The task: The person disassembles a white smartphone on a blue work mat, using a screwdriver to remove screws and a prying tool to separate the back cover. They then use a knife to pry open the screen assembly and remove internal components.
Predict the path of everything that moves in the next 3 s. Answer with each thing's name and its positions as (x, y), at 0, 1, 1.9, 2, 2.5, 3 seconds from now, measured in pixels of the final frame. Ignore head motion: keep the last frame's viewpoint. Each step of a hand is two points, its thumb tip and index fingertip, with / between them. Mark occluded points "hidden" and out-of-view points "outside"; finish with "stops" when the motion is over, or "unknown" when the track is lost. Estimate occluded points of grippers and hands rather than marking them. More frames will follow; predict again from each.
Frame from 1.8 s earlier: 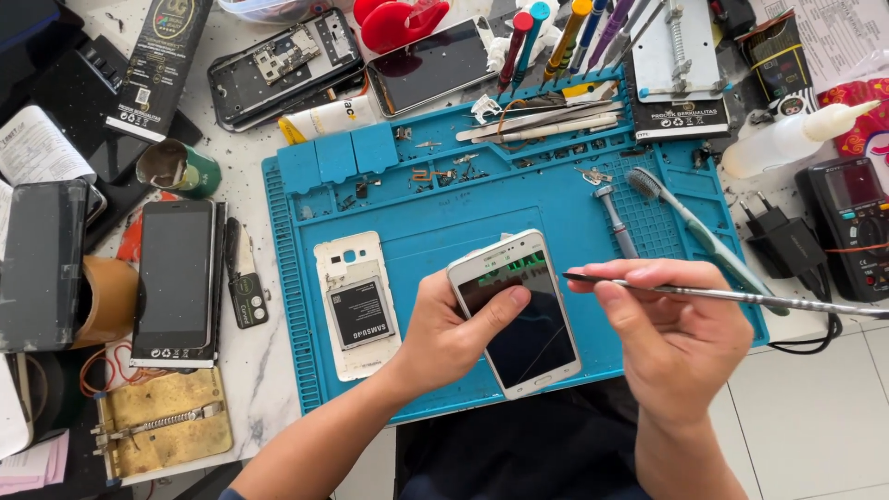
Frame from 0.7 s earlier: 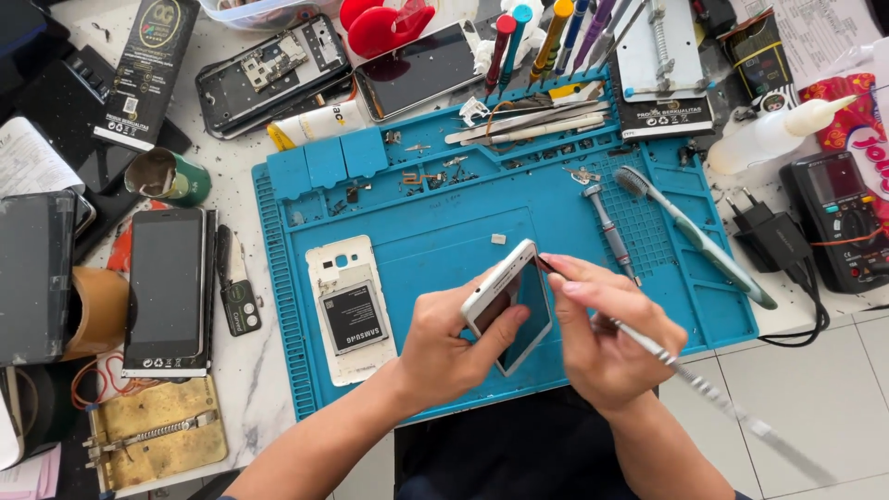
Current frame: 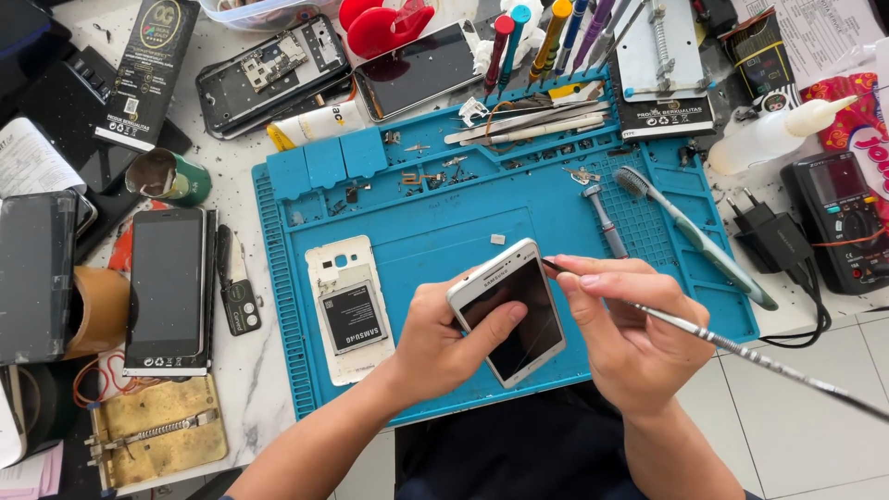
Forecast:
long thin metal spudger: (715, 339) (695, 357) (725, 337) (727, 336) (723, 324) (707, 370)
left hand: (519, 310)/(521, 301) (520, 314)/(521, 302) (515, 309)/(518, 269) (514, 305)/(519, 263) (510, 300)/(520, 263) (508, 289)/(504, 275)
right hand: (566, 280)/(587, 282) (556, 281)/(580, 295) (570, 292)/(600, 300) (570, 290)/(600, 299) (571, 286)/(602, 288) (579, 292)/(607, 302)

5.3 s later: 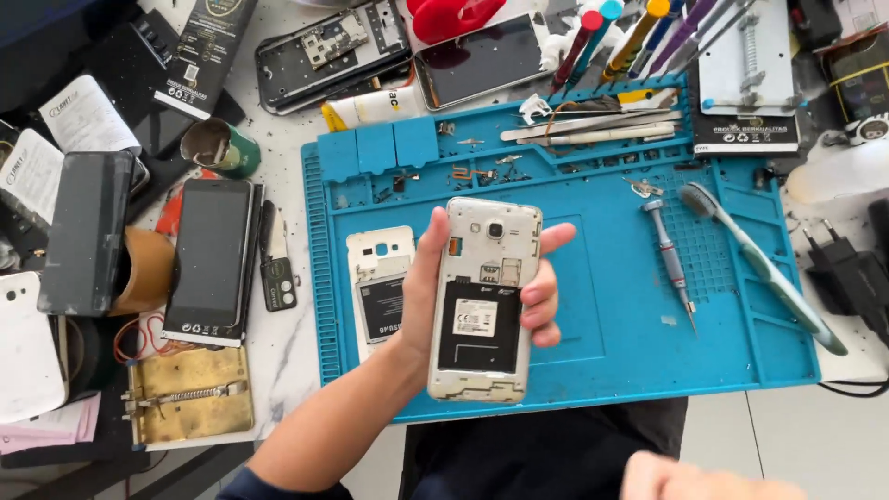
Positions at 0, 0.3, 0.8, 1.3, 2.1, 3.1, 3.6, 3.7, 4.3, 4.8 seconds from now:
white Samsung smartphone: (485, 300) (511, 326) (546, 336) (550, 345) (556, 344) (562, 321) (566, 345) (563, 345) (554, 319) (546, 326)
long thin metal spudger: hidden (773, 367) (702, 368) (686, 404) (687, 411) (727, 396) (733, 324) (729, 327) (705, 297) (708, 305)
left hand: (441, 210)/(576, 234) (454, 240)/(592, 252) (537, 281)/(566, 269) (515, 301)/(570, 300) (536, 317)/(575, 302) (568, 371)/(580, 242) (584, 377)/(580, 231) (585, 379)/(582, 232) (587, 367)/(566, 251) (576, 362)/(567, 247)

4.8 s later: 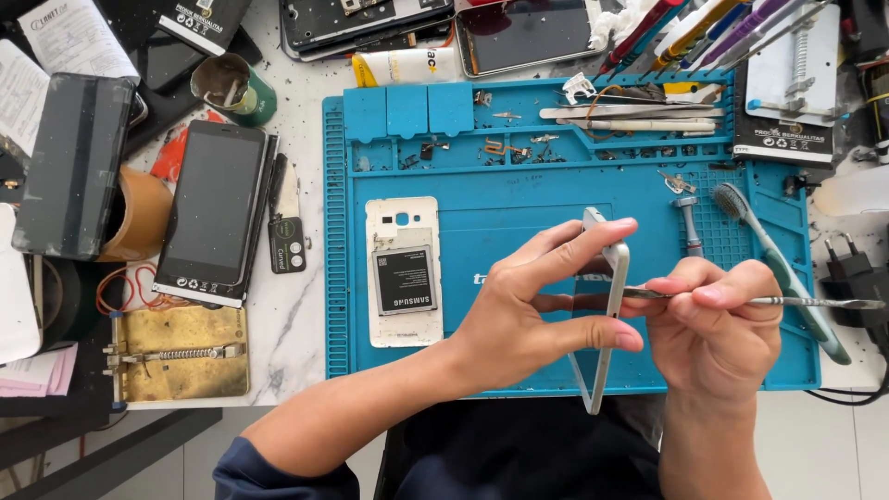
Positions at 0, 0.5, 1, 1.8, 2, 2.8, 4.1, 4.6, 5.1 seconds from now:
white Samsung smartphone: (600, 308) (596, 311) (597, 311) (598, 294) (612, 305) (571, 258) (540, 215) (560, 249) (537, 221)
long thin metal spudger: (754, 300) (757, 301) (757, 304) (759, 224) (720, 225) stops
left hand: (631, 347)/(630, 228) (630, 346)/(630, 231) (628, 347)/(629, 228) (567, 238)/(605, 179) (598, 282)/(619, 196) (562, 238)/(565, 191) (540, 212)/(528, 171) (571, 239)/(563, 191) (542, 212)/(530, 165)
right hand: (687, 306)/(704, 302) (689, 306)/(702, 299) (682, 306)/(696, 300) (759, 271)/(777, 239) (746, 286)/(771, 254) outside (730, 285)/(725, 269) (752, 281)/(751, 272) (799, 288)/(790, 282)

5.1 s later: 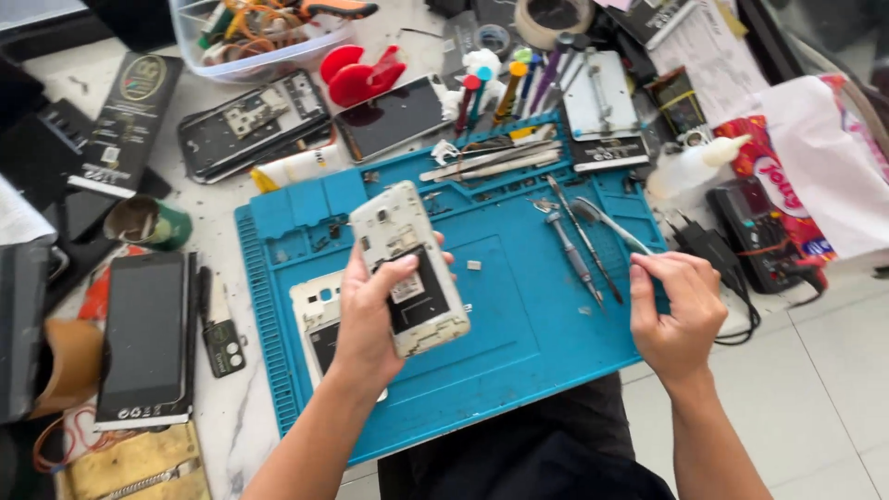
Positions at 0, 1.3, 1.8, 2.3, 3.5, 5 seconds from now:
white Samsung smartphone: (410, 269) (512, 291) (495, 299) (482, 305) (473, 299) (473, 299)
flat pry knife with black handle: (219, 328) (219, 328) (219, 328) (219, 328) (500, 288) (485, 321)
left hand: (415, 261)/(404, 225) (483, 430)/(488, 365) outside (254, 364)/(245, 364) (487, 326)/(479, 279) (496, 355)/(492, 336)
right hand: (640, 264)/(634, 261) (539, 313)/(531, 279) unknown

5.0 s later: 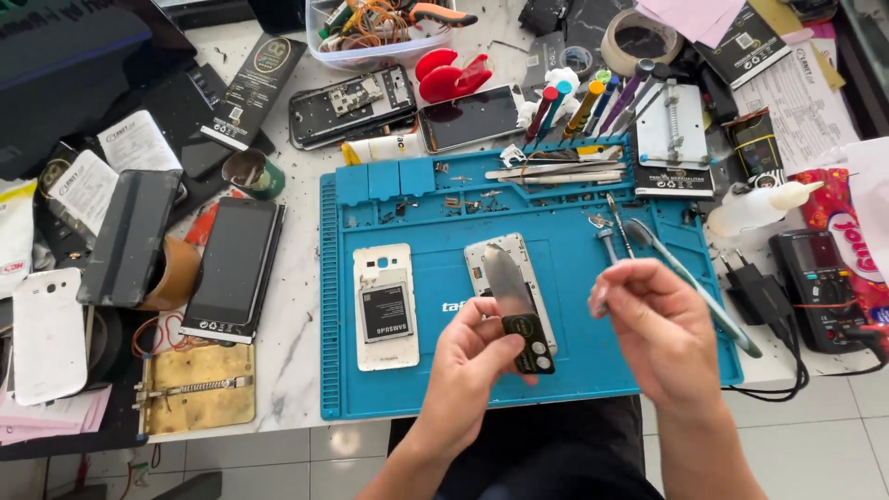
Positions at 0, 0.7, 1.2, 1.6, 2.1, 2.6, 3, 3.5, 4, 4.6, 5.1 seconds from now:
white Samsung smartphone: (508, 292) (508, 292) (508, 292) (508, 292) (508, 292) (515, 302) (517, 292) (485, 230) (478, 257) (497, 275) (498, 273)
flat pry knife with black handle: (517, 308) (540, 271) (577, 276) (598, 289) (578, 294) (626, 226) (590, 218) (552, 178) (582, 166) (585, 208) (585, 217)
left hand: (521, 337)/(521, 319) (540, 292)/(534, 285) (574, 292)/(567, 284) (586, 303)/(582, 299) (577, 315)/(559, 310) (536, 300)/(495, 219) (532, 298)/(506, 235) (447, 249)/(451, 185) (474, 233)/(492, 212) (498, 252)/(494, 205) (502, 257)/(489, 206)
right hand: (615, 291)/(607, 277) (630, 222)/(656, 190) (590, 246)/(586, 232) (644, 252)/(634, 231) (597, 281)/(590, 253) (605, 256)/(595, 249) (562, 255)/(567, 254) (513, 239)/(534, 229) (565, 180)/(535, 171) (527, 229)/(530, 220) (528, 225)/(528, 226)

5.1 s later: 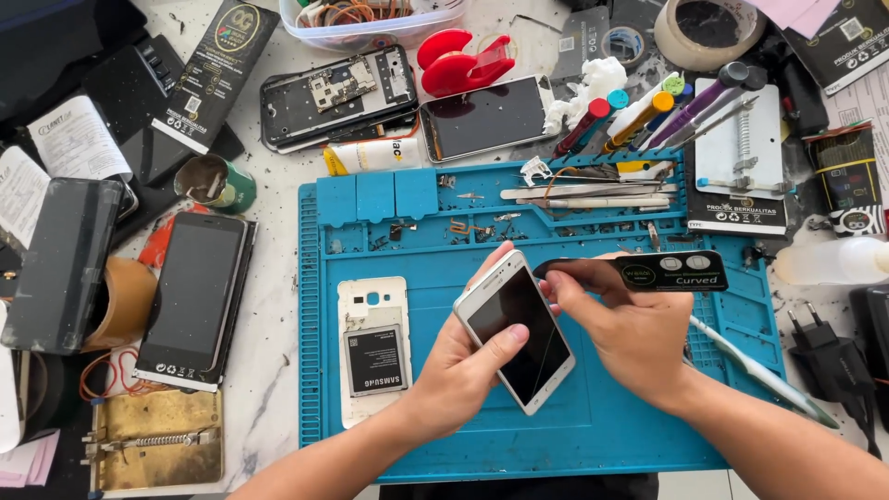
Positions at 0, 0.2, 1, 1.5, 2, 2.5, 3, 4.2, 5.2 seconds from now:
white Samsung smartphone: (514, 332) (525, 335) (516, 335) (491, 333) (468, 334) (501, 346) (500, 346) (518, 368) (508, 358)
flat pry knife with black handle: (632, 272) (624, 308) (629, 251) (616, 300) (586, 293) (572, 322) (563, 323) (577, 330) (579, 326)
left hand: (523, 327)/(507, 248) (530, 342)/(505, 255) (518, 332)/(528, 270) (490, 294)/(497, 255) (483, 288)/(483, 262) (517, 324)/(520, 282) (514, 331)/(516, 299) (533, 348)/(537, 332) (525, 329)/(528, 310)
right hand: (556, 275)/(556, 275) (547, 290)/(560, 284) (556, 275)/(549, 271) (555, 308)/(541, 282) (593, 314)/(557, 285) (558, 334)/(546, 323) (542, 320)/(533, 323) (570, 320)/(567, 332) (556, 304)/(555, 324)

